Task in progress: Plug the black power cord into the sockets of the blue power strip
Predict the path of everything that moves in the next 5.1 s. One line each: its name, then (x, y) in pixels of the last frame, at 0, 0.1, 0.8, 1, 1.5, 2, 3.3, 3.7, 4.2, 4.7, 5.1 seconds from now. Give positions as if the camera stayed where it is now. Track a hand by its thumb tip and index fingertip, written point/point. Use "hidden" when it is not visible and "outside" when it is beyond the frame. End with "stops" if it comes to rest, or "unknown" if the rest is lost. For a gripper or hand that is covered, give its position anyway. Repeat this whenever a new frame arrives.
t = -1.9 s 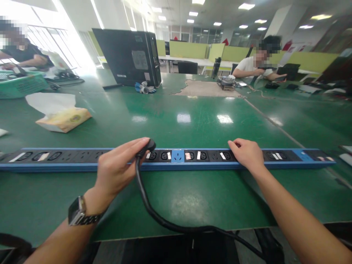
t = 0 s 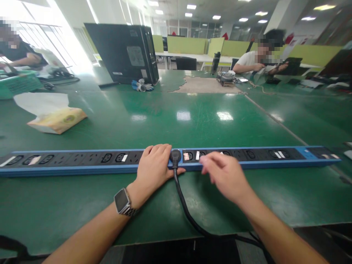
black power cord with plug: (175, 157) (175, 157) (218, 153) (216, 155) (214, 158) (219, 161) (215, 157) (218, 149) (270, 147) (273, 147) (270, 150)
left hand: (211, 166)/(203, 147) (206, 163)/(203, 148) (213, 169)/(204, 146) (213, 170)/(203, 146) (213, 169)/(203, 146) (213, 169)/(203, 146) (243, 171)/(239, 146) (242, 170)/(237, 150) (230, 149)/(225, 150) (228, 143)/(221, 151) (231, 150)/(222, 151)
right hand: (231, 156)/(232, 166) (213, 162)/(217, 174) (252, 146)/(255, 160) (247, 148)/(252, 162) (246, 152)/(249, 166) (231, 137)/(238, 145) (242, 151)/(244, 152) (249, 141)/(249, 141) (302, 124)/(301, 132) (306, 142)/(303, 143) unknown

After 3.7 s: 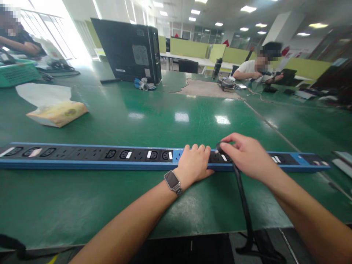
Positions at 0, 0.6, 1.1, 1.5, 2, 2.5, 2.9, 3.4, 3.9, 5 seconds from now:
black power cord with plug: (223, 149) (272, 150) (274, 150) (270, 152) (265, 155) (266, 157) (272, 164) (299, 152) (293, 154) (295, 158)
left hand: (244, 170)/(239, 151) (234, 150)/(228, 151) (232, 144)/(224, 151) (234, 150)/(225, 151) (228, 149)/(232, 149) (236, 154)/(236, 148) (243, 165)/(239, 150) stops
right hand: (253, 143)/(253, 143) (303, 129)/(301, 137) (305, 147)/(302, 148) unknown

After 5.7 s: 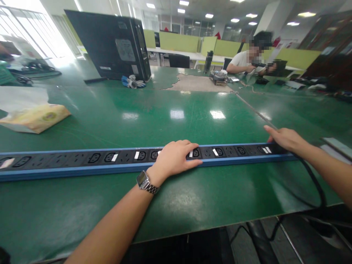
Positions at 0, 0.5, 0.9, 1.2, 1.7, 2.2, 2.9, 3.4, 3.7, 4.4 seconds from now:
black power cord with plug: (281, 147) (283, 149) (285, 150) (284, 150) (284, 148) (270, 149) (258, 151) (255, 153) stops
right hand: (295, 127)/(300, 143) (307, 141)/(314, 143) (314, 146)/(316, 150) (315, 147)/(317, 145) (312, 145)/(314, 146) (303, 142)/(305, 148) (279, 142)/(288, 147) (268, 134)/(272, 146) (267, 135)/(273, 145) (283, 147)/(288, 150)

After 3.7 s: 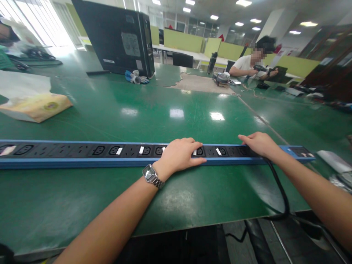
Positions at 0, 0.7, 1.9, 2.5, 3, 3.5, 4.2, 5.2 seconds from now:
black power cord with plug: (254, 153) (256, 153) (215, 152) (211, 154) (213, 152) (217, 155) (165, 138) (172, 154)
left hand: (236, 160)/(232, 145) (236, 160)/(232, 146) (236, 160)/(232, 147) (235, 161)/(230, 149) (235, 161)/(232, 146) (245, 156)/(250, 146) (199, 141)/(198, 131) (207, 158)/(210, 143)
right hand: (269, 135)/(274, 146) (284, 148)/(288, 151) (243, 145)/(243, 147) (230, 135)/(235, 145) (239, 128)/(237, 141) (249, 142)/(250, 146) stops

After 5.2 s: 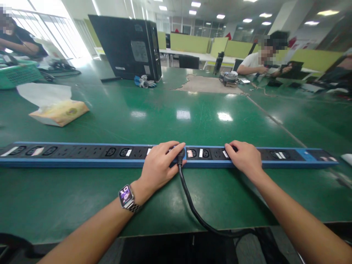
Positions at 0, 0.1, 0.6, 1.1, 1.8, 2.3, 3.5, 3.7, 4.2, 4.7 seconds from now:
black power cord with plug: (179, 155) (179, 156) (141, 136) (131, 150) (130, 155) (132, 155) (180, 155) (178, 155) (208, 145) (220, 147)
left hand: (213, 160)/(215, 145) (211, 158)/(215, 148) (173, 139)/(171, 126) (163, 153)/(162, 143) (168, 157)/(168, 147) (161, 158)/(171, 147) (207, 161)/(214, 149) (206, 162)/(214, 148) (233, 148)/(240, 137) (247, 151)/(253, 142)

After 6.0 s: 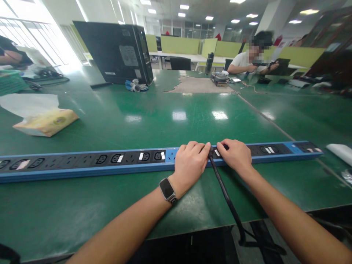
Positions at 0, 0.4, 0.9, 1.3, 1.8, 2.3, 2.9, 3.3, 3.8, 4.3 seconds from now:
left hand: (237, 154)/(240, 144) (237, 154)/(242, 146) (239, 153)/(245, 146) (240, 153)/(248, 144) (240, 153)/(248, 144) (239, 160)/(248, 147) (234, 166)/(226, 146) (232, 162)/(224, 152) (233, 165)/(225, 150) (232, 166)/(233, 145)
right hand: (249, 142)/(250, 146) (249, 142)/(250, 147) (249, 142)/(250, 146) (250, 143)/(250, 146) (249, 142)/(250, 146) (250, 142)/(250, 146) (240, 107)/(241, 122) (219, 147)/(227, 158) (224, 142)/(230, 150) (239, 157)/(246, 169)

